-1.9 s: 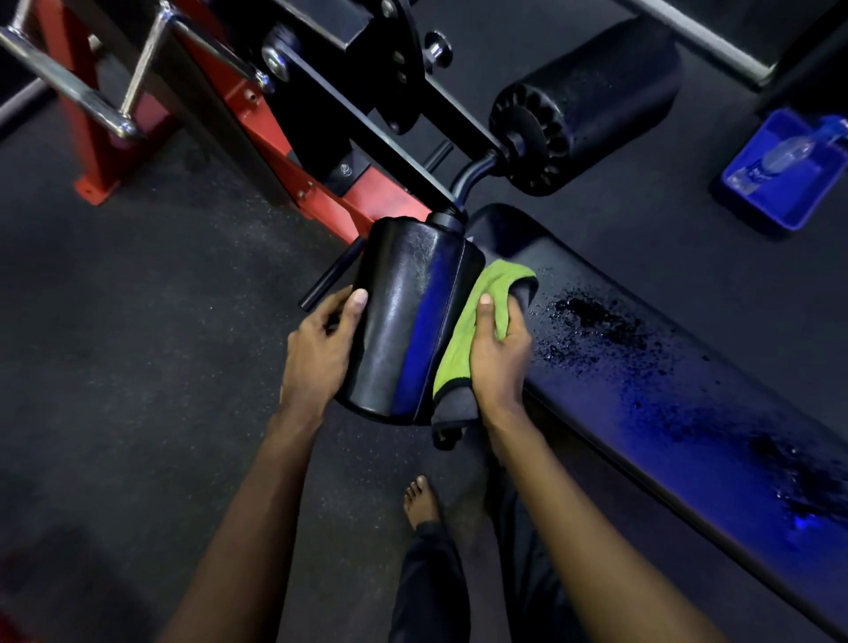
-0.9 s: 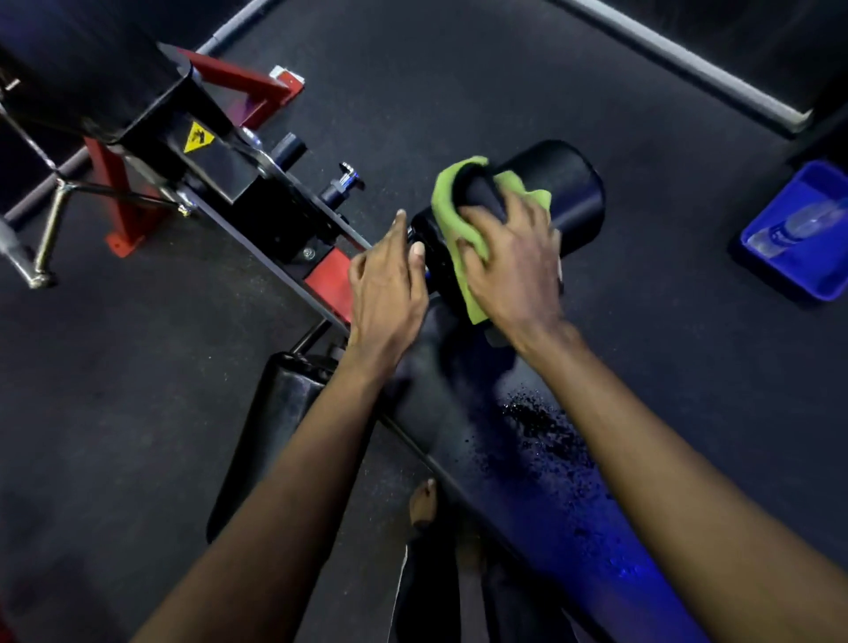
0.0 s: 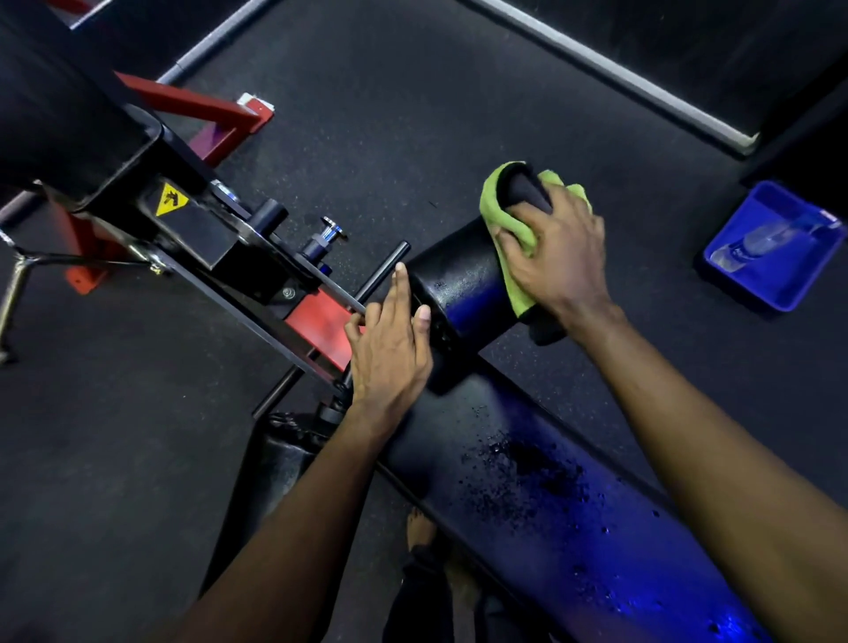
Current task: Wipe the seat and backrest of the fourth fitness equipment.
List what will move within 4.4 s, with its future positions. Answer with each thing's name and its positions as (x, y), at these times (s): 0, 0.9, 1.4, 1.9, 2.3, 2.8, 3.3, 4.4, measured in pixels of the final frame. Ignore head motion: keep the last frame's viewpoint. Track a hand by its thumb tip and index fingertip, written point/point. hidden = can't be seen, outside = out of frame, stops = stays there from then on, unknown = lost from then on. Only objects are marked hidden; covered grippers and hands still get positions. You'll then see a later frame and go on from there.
green and grey cleaning cloth: (527, 236) (560, 253) (555, 263) (559, 257) (543, 262) (524, 294) (539, 301) (537, 312)
left hand: (421, 305)/(395, 267) (419, 272)/(418, 269) (446, 268)/(425, 260) (423, 246)/(412, 271) (460, 249)/(442, 262) (436, 241)/(429, 252) (465, 269)/(443, 250) (461, 262)/(447, 251)
right hand: (495, 237)/(504, 224) (545, 248)/(553, 229) (530, 267)/(541, 246) (531, 263)/(542, 238) (525, 269)/(530, 247) (518, 309)/(521, 277) (510, 317)/(521, 288) (521, 334)/(525, 302)

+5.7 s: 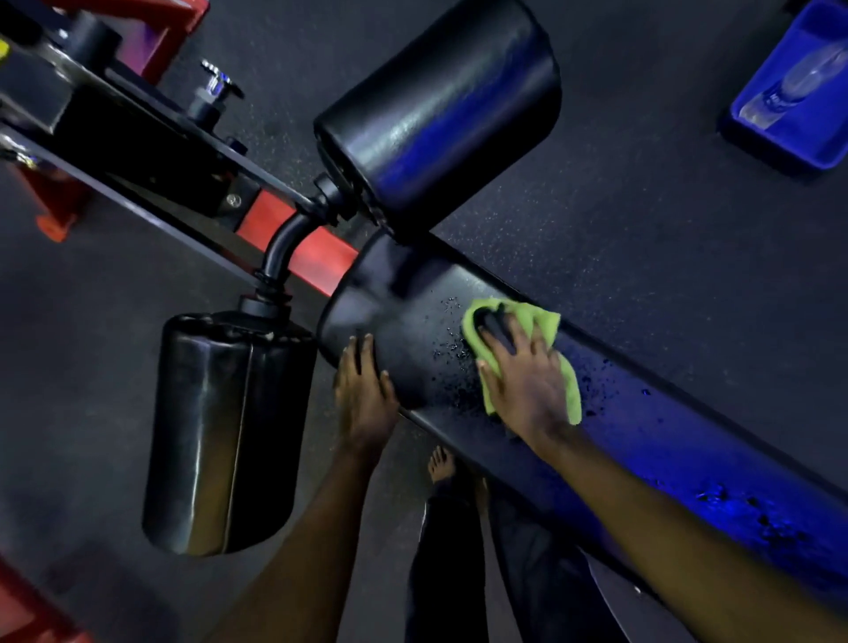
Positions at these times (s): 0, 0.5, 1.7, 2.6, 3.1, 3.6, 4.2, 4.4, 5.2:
green and grey cleaning cloth: (519, 354) (479, 331) (381, 344) (380, 278) (418, 275) (454, 278) (480, 359) (489, 390) (400, 380)
left hand: (384, 376)/(367, 342) (389, 393)/(355, 369) (401, 404)/(368, 389) (412, 400)/(367, 388) (412, 399)/(369, 387) (411, 399)/(368, 388) (424, 424)/(387, 406) (450, 450)/(410, 422) (448, 498)/(434, 469)
right hand: (484, 359)/(489, 325) (435, 348)/(439, 319) (359, 376)/(340, 362) (362, 296)/(352, 279) (394, 287)/(387, 254) (423, 274)/(429, 252) (452, 374)/(438, 352) (460, 404)/(443, 381) (384, 405)/(364, 387)

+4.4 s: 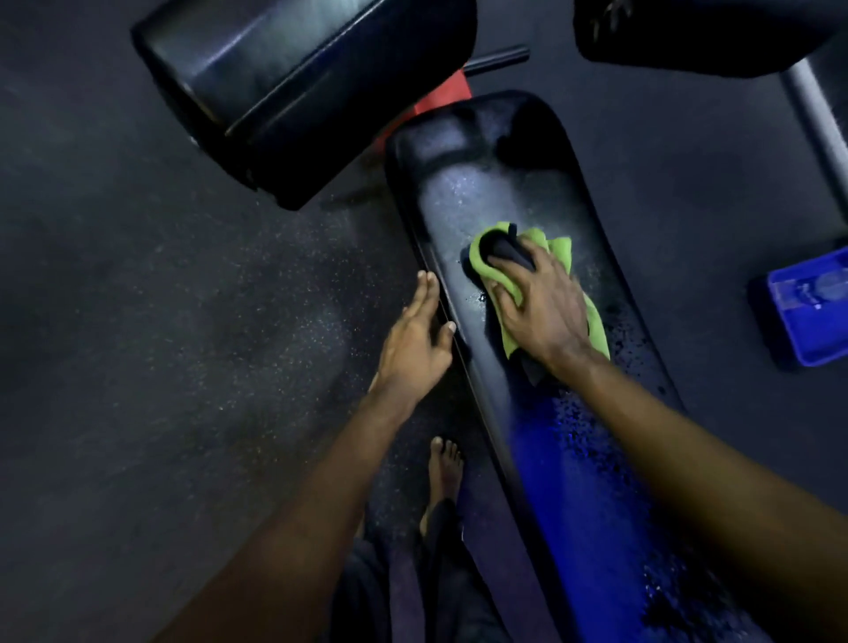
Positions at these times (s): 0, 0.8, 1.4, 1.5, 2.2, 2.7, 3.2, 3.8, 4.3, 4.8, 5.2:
green and grey cleaning cloth: (534, 292) (449, 229) (473, 304) (493, 350) (520, 406) (551, 397) (573, 359) (610, 314) (626, 323) (643, 332) (644, 333)
left hand: (451, 325)/(430, 274) (407, 377)/(410, 343) (360, 335)/(358, 297) (365, 333)/(364, 297) (433, 319)/(432, 286) (465, 317)/(441, 274) (508, 272)/(512, 238) (561, 227)/(567, 195) (573, 236)/(584, 199) (568, 236)/(579, 199) (566, 236)/(578, 200)
right hand: (496, 286)/(492, 257) (413, 243)/(403, 215) (438, 321)/(427, 289) (459, 368)/(446, 334) (475, 408)/(471, 369) (524, 388)/(523, 351) (546, 349)/(555, 314) (587, 287)/(607, 265) (608, 286)/(628, 273) (634, 303)/(644, 296) (632, 306)/(644, 293)

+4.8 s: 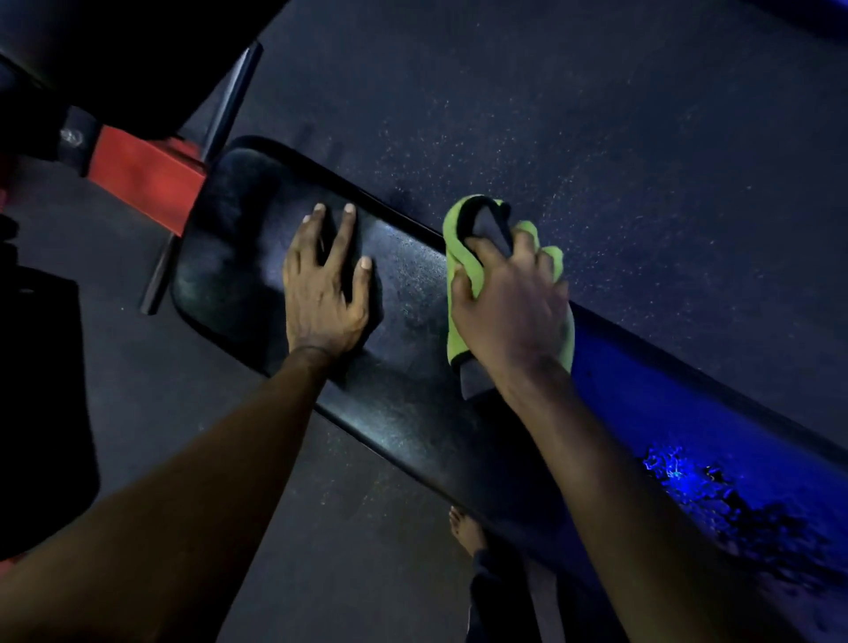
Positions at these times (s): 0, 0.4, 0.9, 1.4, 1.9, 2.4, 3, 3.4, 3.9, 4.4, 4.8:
green and grey cleaning cloth: (506, 285) (505, 288) (515, 328) (581, 364) (683, 455) (627, 437) (642, 379) (777, 462) (763, 444) (752, 469) (805, 575)
left hand: (361, 256)/(341, 210) (360, 255)/(342, 210) (361, 255)/(341, 208) (405, 275)/(411, 233) (460, 283)/(467, 251) (515, 304)/(527, 276) (555, 330)/(564, 295) (583, 323)/(578, 308) (592, 321)/(573, 311) (595, 322)/(574, 312) (600, 324)/(577, 313)
right hand: (468, 270)/(486, 240) (466, 278)/(479, 241) (480, 335)/(489, 285) (520, 337)/(563, 293) (639, 428)/(671, 392) (581, 426)/(612, 377) (597, 342)/(618, 316) (735, 426)/(760, 403) (738, 411)/(757, 390) (689, 440)/(737, 391) (768, 535)/(815, 510)

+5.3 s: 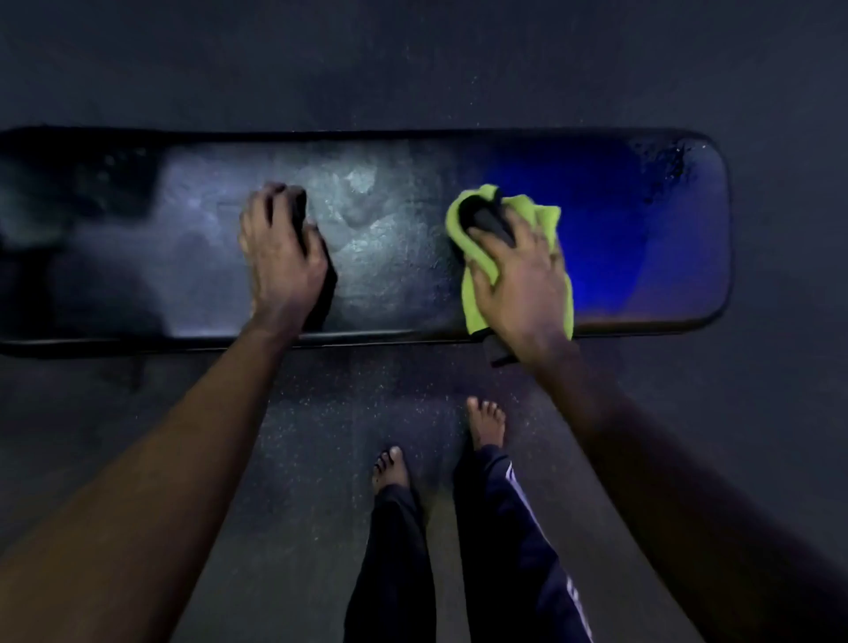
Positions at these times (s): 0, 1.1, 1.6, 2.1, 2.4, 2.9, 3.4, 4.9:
green and grey cleaning cloth: (510, 262) (408, 335) (383, 341) (350, 344) (387, 347) (486, 331) (551, 334) (597, 219)
left hand: (303, 227)/(295, 202) (243, 347)/(220, 309) (230, 355)/(213, 318) (203, 384)/(204, 327) (222, 368)/(209, 329) (278, 343)/(258, 312) (351, 318)/(339, 280) (451, 247)/(442, 204)
right hand: (480, 259)/(482, 223) (395, 371)/(362, 339) (385, 375)/(351, 365) (353, 372)/(313, 360) (377, 371)/(338, 359) (479, 366)/(450, 345) (538, 352)/(529, 315) (572, 211)/(568, 181)

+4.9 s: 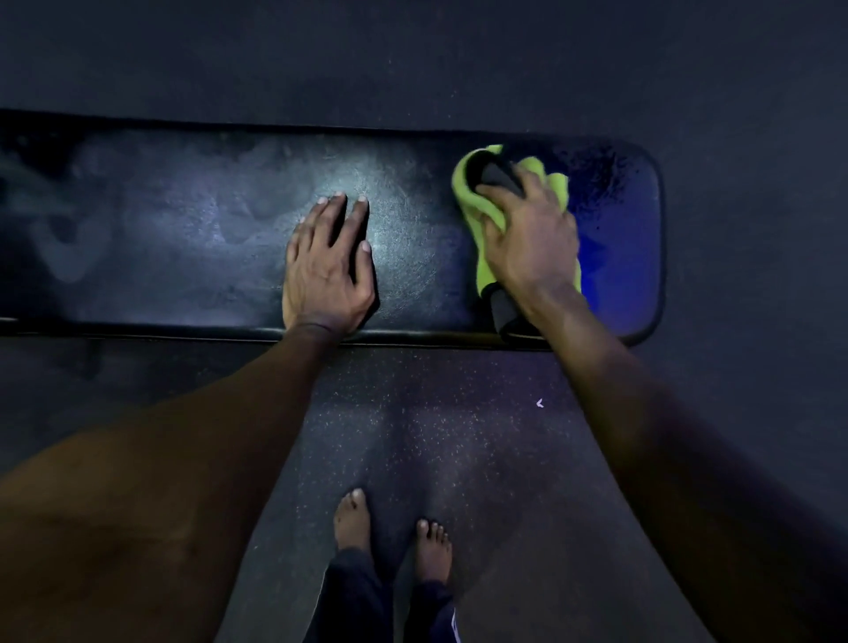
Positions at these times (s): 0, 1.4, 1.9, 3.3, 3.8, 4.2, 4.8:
green and grey cleaning cloth: (514, 225) (613, 184) (603, 165) (670, 239) (659, 302) (613, 314) (554, 352)
left hand: (361, 245)/(353, 201) (493, 133)/(482, 143) (493, 139)/(487, 131) (601, 157)/(592, 139) (609, 157)/(600, 139) (603, 159)/(597, 133) (587, 165)/(557, 130)
right hand: (486, 215)/(487, 185) (586, 171)/(592, 145) (578, 155)/(581, 134) (669, 215)/(671, 195) (627, 280)/(648, 248) (566, 322)/(583, 271) (538, 340)/(573, 330)

